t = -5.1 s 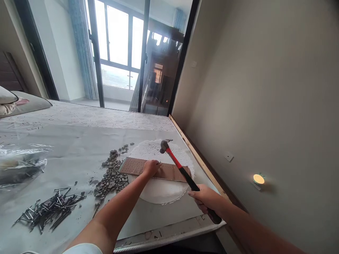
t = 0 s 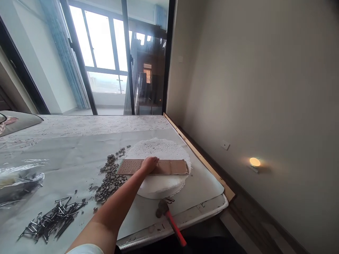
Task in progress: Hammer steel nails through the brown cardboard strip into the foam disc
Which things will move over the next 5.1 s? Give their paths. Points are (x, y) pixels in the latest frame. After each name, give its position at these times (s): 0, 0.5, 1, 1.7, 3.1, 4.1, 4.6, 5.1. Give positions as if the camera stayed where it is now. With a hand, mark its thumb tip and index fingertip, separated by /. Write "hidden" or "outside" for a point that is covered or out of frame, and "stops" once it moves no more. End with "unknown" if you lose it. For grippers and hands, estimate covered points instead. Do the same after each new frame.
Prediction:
claw hammer with red and black handle: hidden hidden (191, 231) (178, 164) (173, 177) hidden hidden outside
left hand: (159, 159)/(156, 164) (161, 161)/(158, 164) (161, 161)/(159, 165) (159, 162)/(159, 163) (158, 163)/(157, 166) (147, 158)/(149, 157) (112, 179)/(114, 179) (112, 213)/(105, 216)

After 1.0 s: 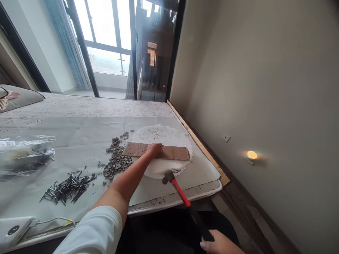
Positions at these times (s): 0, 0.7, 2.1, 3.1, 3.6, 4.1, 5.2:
claw hammer with red and black handle: (188, 205) (182, 149) (176, 160) hidden hidden (163, 224) (162, 220)
left hand: (164, 146)/(161, 149) (162, 147)/(161, 148) (160, 148)/(159, 150) (150, 142)/(152, 142) (118, 158)/(120, 159) (118, 187)/(113, 189) (130, 159)/(128, 162)
right hand: (197, 245)/(205, 247) (185, 169)/(195, 171) (179, 176)/(187, 176) unknown

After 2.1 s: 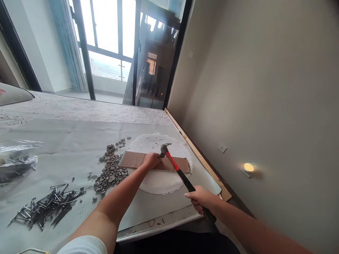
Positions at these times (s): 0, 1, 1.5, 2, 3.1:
claw hammer with red and black handle: (181, 174) hidden hidden (163, 251) (162, 246)
left hand: (161, 158)/(159, 161) (152, 152)/(153, 151) (116, 170)/(118, 170) (112, 204)/(106, 206) (130, 171)/(126, 174)

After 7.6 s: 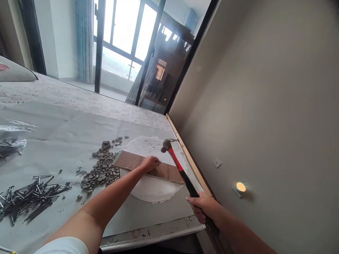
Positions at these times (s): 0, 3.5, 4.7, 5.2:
left hand: (160, 163)/(160, 165) (169, 159)/(162, 166) (166, 160)/(160, 165) (166, 162)/(160, 165)

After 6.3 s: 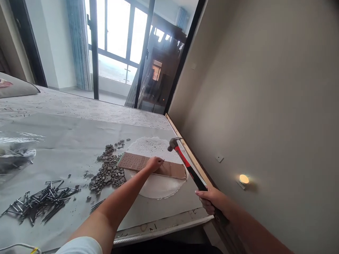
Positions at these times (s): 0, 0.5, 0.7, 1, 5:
claw hammer with red and black handle: (190, 169) (185, 171) (186, 170) (181, 179) hidden
right hand: (194, 191)/(202, 196) (187, 192)/(196, 195) (187, 192)/(194, 195) (185, 196)/(194, 199) unknown

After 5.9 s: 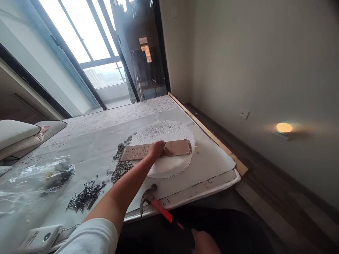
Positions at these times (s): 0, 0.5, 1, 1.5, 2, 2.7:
claw hammer with red and black handle: (170, 218) (187, 218) (180, 160) (167, 155) (168, 157) (179, 179)
left hand: (166, 143)/(163, 148) (166, 143)/(164, 148) (164, 144)/(164, 147) (153, 142)/(157, 140) (152, 141)/(155, 140) (151, 141)/(153, 139)
right hand: (193, 251)/(190, 243) outside (187, 187)/(201, 188) (173, 174)/(186, 174) (174, 176)/(186, 176) (184, 209)/(194, 212)

